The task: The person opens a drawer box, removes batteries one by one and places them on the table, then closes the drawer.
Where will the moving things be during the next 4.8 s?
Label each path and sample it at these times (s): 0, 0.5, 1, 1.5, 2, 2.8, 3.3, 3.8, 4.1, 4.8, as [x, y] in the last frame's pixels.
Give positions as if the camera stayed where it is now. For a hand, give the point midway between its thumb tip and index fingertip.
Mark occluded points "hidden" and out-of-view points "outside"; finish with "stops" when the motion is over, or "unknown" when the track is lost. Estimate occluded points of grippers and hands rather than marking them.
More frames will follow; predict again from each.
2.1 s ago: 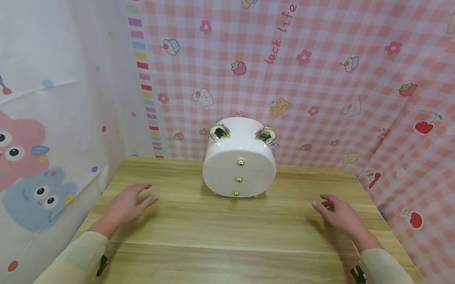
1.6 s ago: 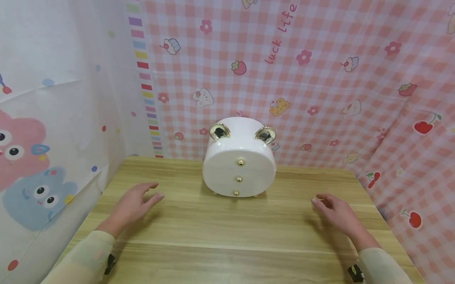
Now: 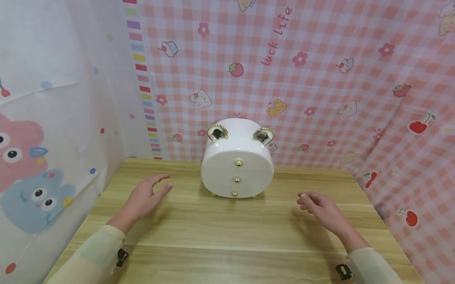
left hand: [172, 178] [178, 173] [189, 164] [196, 158] [203, 151] [212, 135] [218, 135] stops
right hand: [295, 193] [289, 193] [280, 192] [273, 191] [262, 189] [245, 180] [240, 172] [235, 166] [235, 164] [235, 163]

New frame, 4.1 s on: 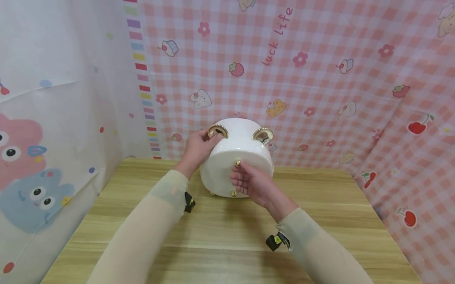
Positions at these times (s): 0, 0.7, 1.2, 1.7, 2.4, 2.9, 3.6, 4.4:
white top drawer with gold knob: [237, 160] [237, 160] [238, 161] [238, 162] [238, 164] [238, 166] [238, 170] [239, 173]
right hand: [234, 164] [235, 163] [235, 163] [236, 166] [236, 171] [236, 174] [236, 178] [236, 181]

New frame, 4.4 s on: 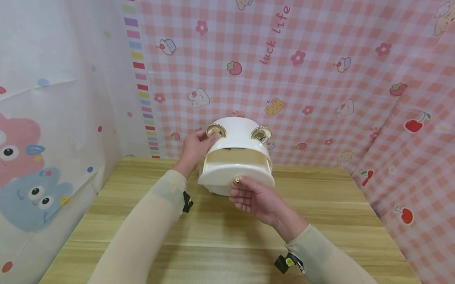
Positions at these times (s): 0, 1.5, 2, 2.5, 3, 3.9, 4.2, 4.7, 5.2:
white top drawer with gold knob: [237, 172] [237, 177] [236, 178] [236, 181] [236, 183] [230, 187] stops
right hand: [234, 180] [235, 188] [235, 191] [235, 195] [234, 200] [234, 204] [235, 211] [239, 174] [237, 185]

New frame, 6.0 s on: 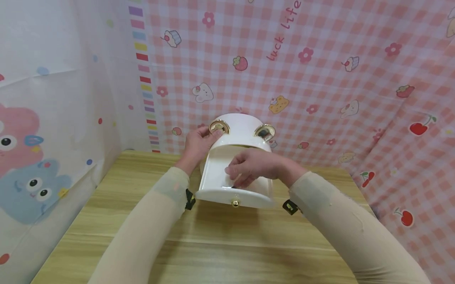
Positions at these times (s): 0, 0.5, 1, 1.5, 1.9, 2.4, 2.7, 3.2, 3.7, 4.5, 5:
blue and black battery: [250, 158] [250, 158] [250, 158] [250, 158] [246, 169] [242, 181] [243, 184] [245, 186] [255, 165] [295, 201] [292, 202]
right hand: [228, 173] [229, 184] [228, 186] [229, 187] [228, 187] [234, 181] [238, 181] [237, 188] [254, 165] [291, 199] [286, 200]

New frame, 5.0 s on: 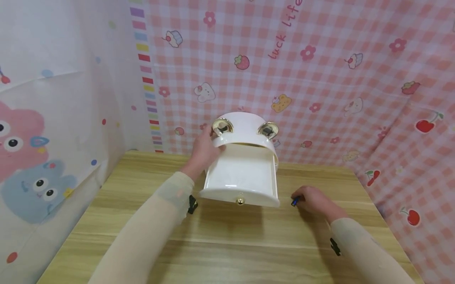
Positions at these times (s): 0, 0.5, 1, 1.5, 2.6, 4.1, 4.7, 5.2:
black and gold battery: hidden hidden hidden hidden hidden [236, 178] [293, 146] [320, 197]
right hand: [289, 199] [289, 198] [287, 199] [287, 198] [213, 187] [232, 179] [283, 150] [309, 196]

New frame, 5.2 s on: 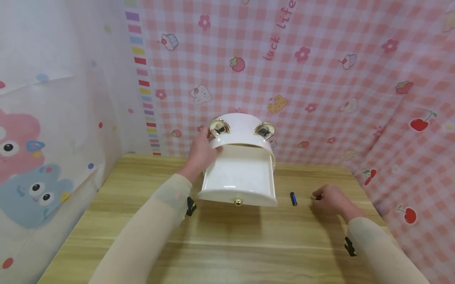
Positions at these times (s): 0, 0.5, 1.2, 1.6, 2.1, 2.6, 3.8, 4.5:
black and gold battery: [318, 197] [310, 207] [301, 199] [299, 200] hidden hidden [298, 200] [298, 200]
left hand: [217, 139] [217, 140] [217, 140] [217, 140] [217, 140] [217, 140] [217, 139] [219, 127]
right hand: [307, 196] [304, 201] [297, 197] [294, 196] [290, 197] [289, 199] [249, 223] [234, 202]

